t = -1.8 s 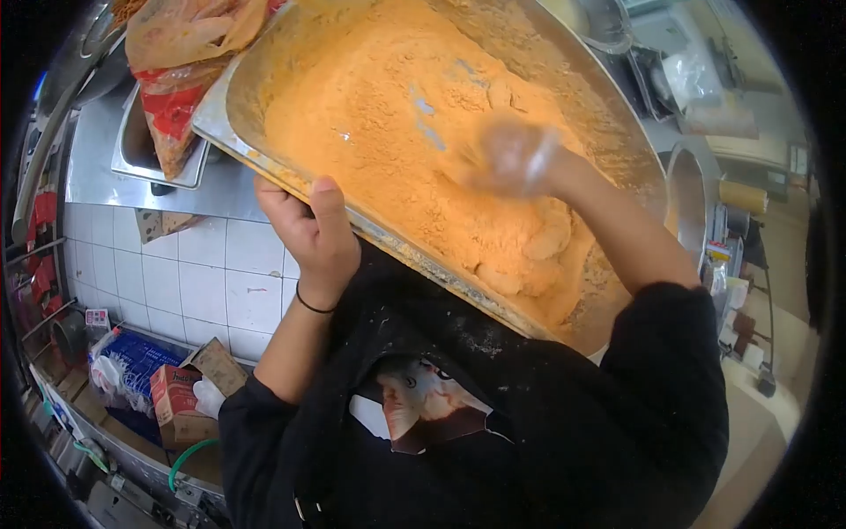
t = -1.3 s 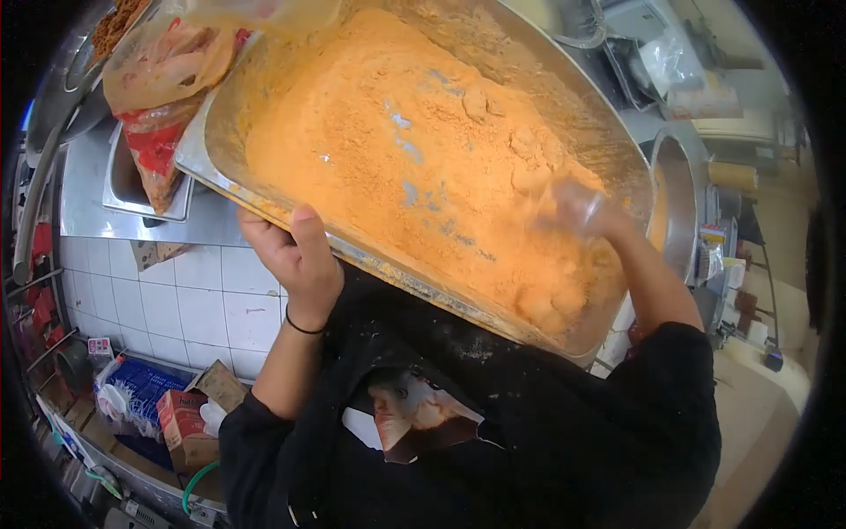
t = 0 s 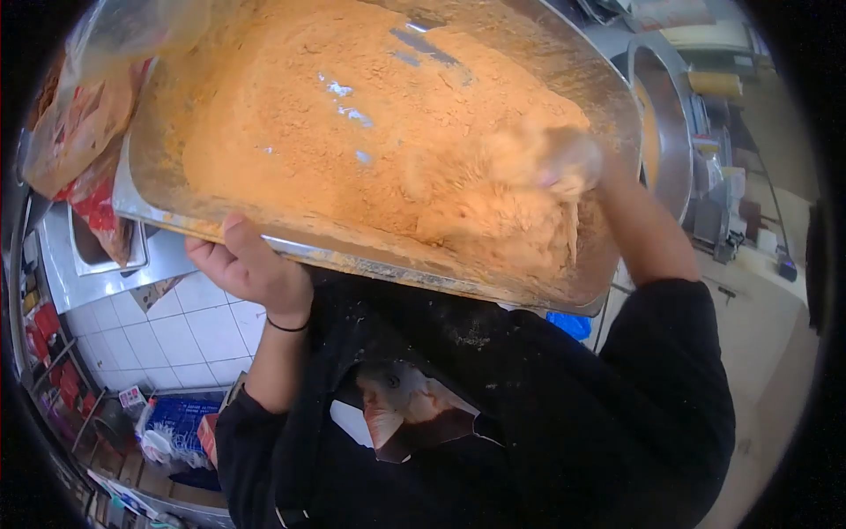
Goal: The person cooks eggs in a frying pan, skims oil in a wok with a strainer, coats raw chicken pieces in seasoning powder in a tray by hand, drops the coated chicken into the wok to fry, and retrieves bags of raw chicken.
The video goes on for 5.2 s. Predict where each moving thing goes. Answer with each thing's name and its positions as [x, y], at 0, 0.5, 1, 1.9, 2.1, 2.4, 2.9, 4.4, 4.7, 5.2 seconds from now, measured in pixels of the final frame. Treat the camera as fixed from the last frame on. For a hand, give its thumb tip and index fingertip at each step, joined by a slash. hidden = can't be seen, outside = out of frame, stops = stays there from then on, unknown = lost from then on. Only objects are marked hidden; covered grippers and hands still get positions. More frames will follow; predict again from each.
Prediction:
large steel tray of orange seasoning powder: [383, 139] [387, 136] [356, 136] [353, 127] [345, 119] [354, 105] [355, 111] [373, 106] stops
handful of coated chicken pieces: hidden hidden hidden hidden hidden hidden hidden [345, 127] [358, 143] [441, 34]
left hand: [220, 221]/[215, 206] [221, 220]/[213, 205] [226, 221]/[205, 201] [228, 218]/[203, 200] [231, 223]/[206, 207] [236, 221]/[207, 205] [243, 217]/[214, 205] [207, 340]/[196, 335] [205, 347]/[196, 343] [258, 394]/[252, 388]
right hand: [528, 179]/[515, 175] [511, 167]/[535, 172] [434, 176]/[439, 193] [417, 183]/[424, 198] [322, 116]/[314, 157] [234, 110]/[233, 132] [250, 29]/[292, 13] [370, 166]/[329, 130] [378, 191]/[362, 165] [458, 94]/[432, 71]

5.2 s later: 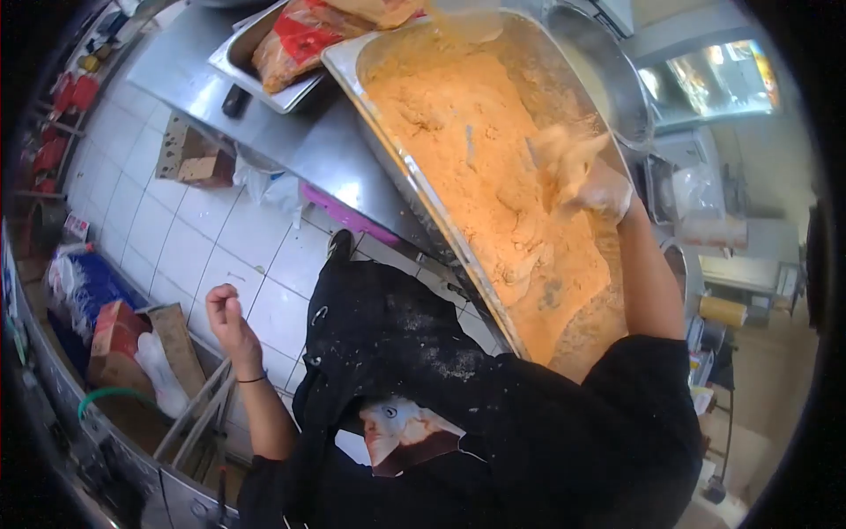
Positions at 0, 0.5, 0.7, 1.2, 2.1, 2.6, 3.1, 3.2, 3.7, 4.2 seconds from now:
handful of coated chicken pieces: [566, 159] [397, 490] outside hidden hidden hidden hidden hidden hidden hidden
handful of coated chicken pieces: hidden hidden hidden hidden hidden hidden [508, 273] [508, 273] [519, 274] [600, 248]
left hand: [231, 300]/[229, 292] [333, 411]/[340, 414] [357, 416]/[373, 409] [285, 518]/[279, 511] [242, 526]/[240, 517] [244, 521]/[247, 510] [211, 423]/[208, 413] [229, 349]/[220, 337] [320, 301]/[316, 289] [276, 310]/[271, 300]
right hand: [561, 195]/[553, 174] [445, 235]/[433, 204] [348, 397]/[330, 387] outside unknown

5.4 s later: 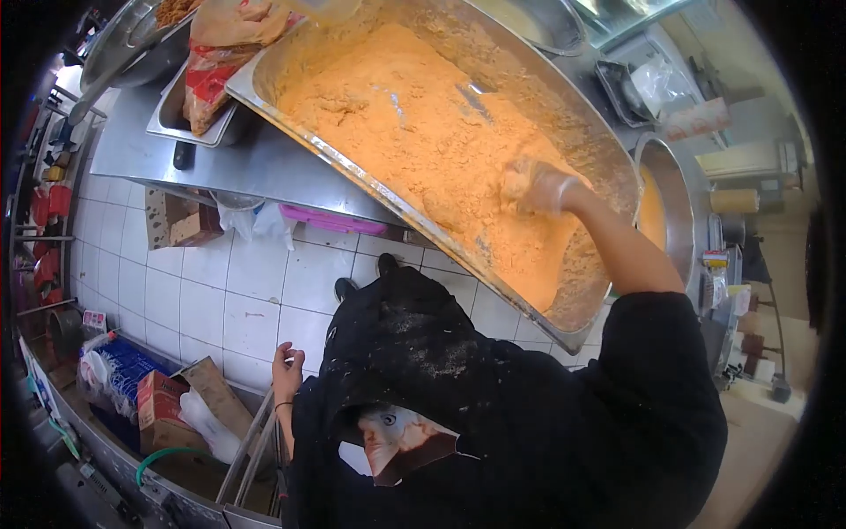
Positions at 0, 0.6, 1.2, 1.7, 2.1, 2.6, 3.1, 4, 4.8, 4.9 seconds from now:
handful of coated chicken pieces: [518, 183] [362, 321] [117, 528] outside hidden hidden hidden hidden hidden hidden
handful of coated chicken pieces: hidden hidden hidden hidden hidden hidden hidden [435, 194] [425, 173] [426, 166]
left hand: [300, 353]/[290, 344] [317, 377]/[305, 375] [344, 449]/[348, 443] [443, 378]/[441, 375] [404, 412]/[407, 406] [231, 363]/[213, 356] [382, 261]/[381, 220] [337, 260]/[325, 237] [314, 264]/[302, 240] [309, 267]/[296, 243]
right hand: [516, 200]/[508, 175] [559, 123]/[555, 108] outside outside unknown

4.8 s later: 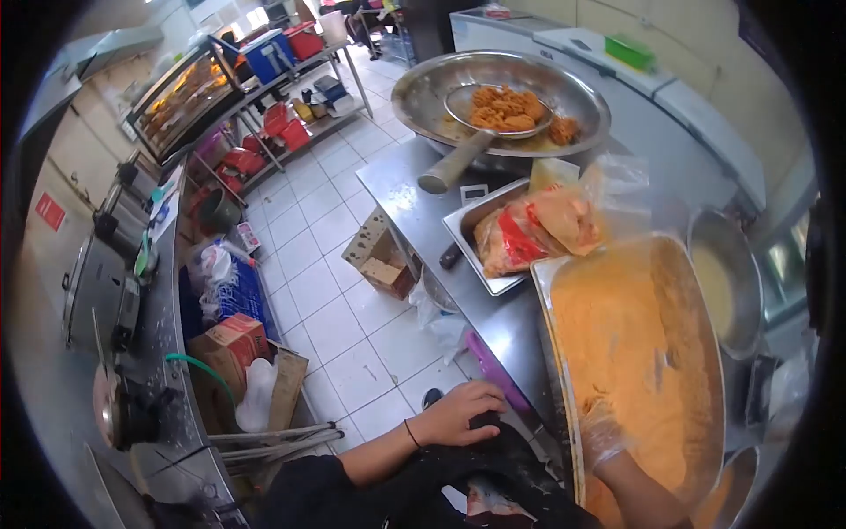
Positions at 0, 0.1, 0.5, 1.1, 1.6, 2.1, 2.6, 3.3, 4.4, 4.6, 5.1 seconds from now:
handful of coated chicken pieces: [595, 410] [600, 409] [641, 398] [689, 401] [106, 503] [110, 520] hidden hidden hidden hidden hidden
handful of coated chicken pieces: hidden hidden hidden hidden hidden hidden hidden [599, 448] [588, 459] [614, 451] [585, 430]
left hand: [497, 430]/[503, 411] [493, 430]/[499, 411] [484, 430]/[491, 413] [415, 448]/[413, 428] outside outside [329, 485]/[323, 478] [448, 443]/[450, 420] [449, 434]/[452, 413] [444, 435]/[448, 415] [417, 435]/[417, 414]
right hand: [574, 437]/[572, 425] [583, 434]/[581, 420] [633, 409]/[633, 394] [607, 337]/[614, 301] [105, 509]/[94, 493] [115, 518]/[114, 517] [384, 355]/[389, 311] [585, 470]/[586, 444] [577, 468]/[580, 452] [606, 448]/[603, 435] [589, 428]/[584, 423]

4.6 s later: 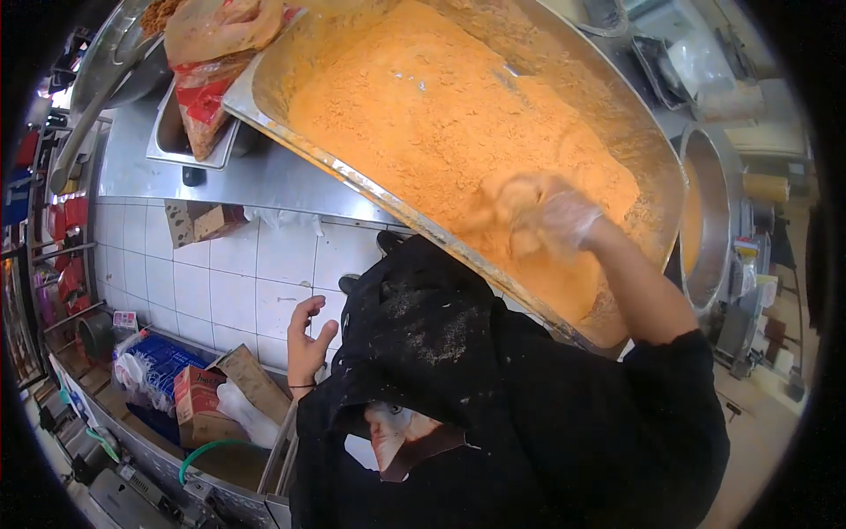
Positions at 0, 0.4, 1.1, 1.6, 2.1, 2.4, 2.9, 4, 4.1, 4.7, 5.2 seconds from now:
handful of coated chicken pieces: [522, 209] [461, 209] [156, 528] outside hidden hidden hidden hidden hidden hidden hidden
left hand: [337, 324]/[323, 302] [319, 345]/[302, 325] [382, 422]/[385, 417] [444, 382]/[451, 375] [404, 443]/[412, 430] [319, 422]/[316, 424] [299, 326]/[246, 277] [334, 131]/[339, 76] [420, 123]/[436, 91] [499, 142]/[500, 128] [404, 85]/[401, 80]
right hand: [507, 213]/[491, 199] [463, 204]/[452, 200] [194, 521]/[179, 515] outside outside [132, 467]/[94, 420] [464, 141]/[497, 108] [461, 142]/[482, 121] [516, 158]/[485, 165] [576, 181]/[549, 166] [571, 178]/[545, 126]

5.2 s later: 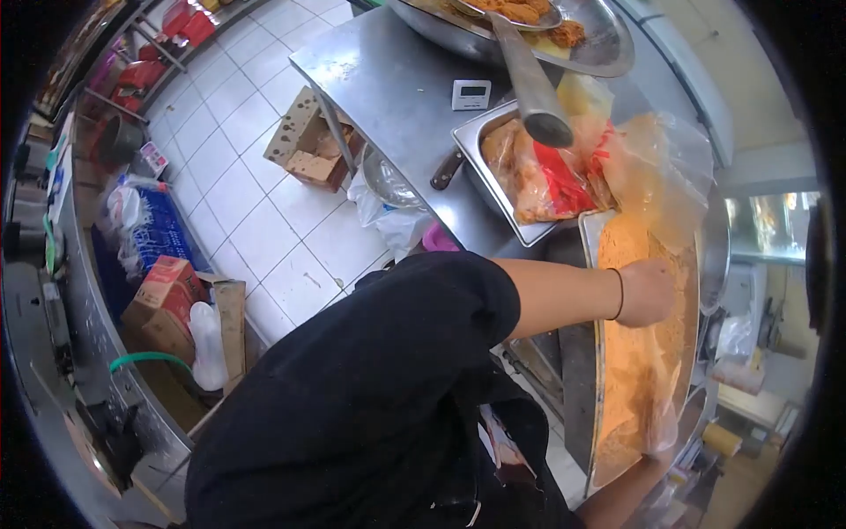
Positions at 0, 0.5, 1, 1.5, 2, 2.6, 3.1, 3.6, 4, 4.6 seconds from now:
small white digital timer: [471, 94] [471, 94] [456, 89] [415, 91] [413, 90] [413, 90] hidden hidden hidden hidden
clear plastic chicken bag with red print: [650, 165] [650, 165] [650, 165] [650, 165] [644, 154] [709, 490] outside outside outside outside
left hand: [646, 315]/[643, 307] [431, 95]/[434, 65] [442, 96]/[463, 63] [398, 95]/[426, 58] [310, 46]/[296, 32] [347, 245]/[344, 248] [395, 351]/[378, 341] [544, 405]/[530, 397] [592, 452]/[583, 445] [594, 477]/[587, 471]
right hand: [672, 411]/[671, 378] [624, 461]/[638, 452] [629, 446]/[644, 439] [609, 279]/[647, 264] [687, 146]/[675, 162] unknown

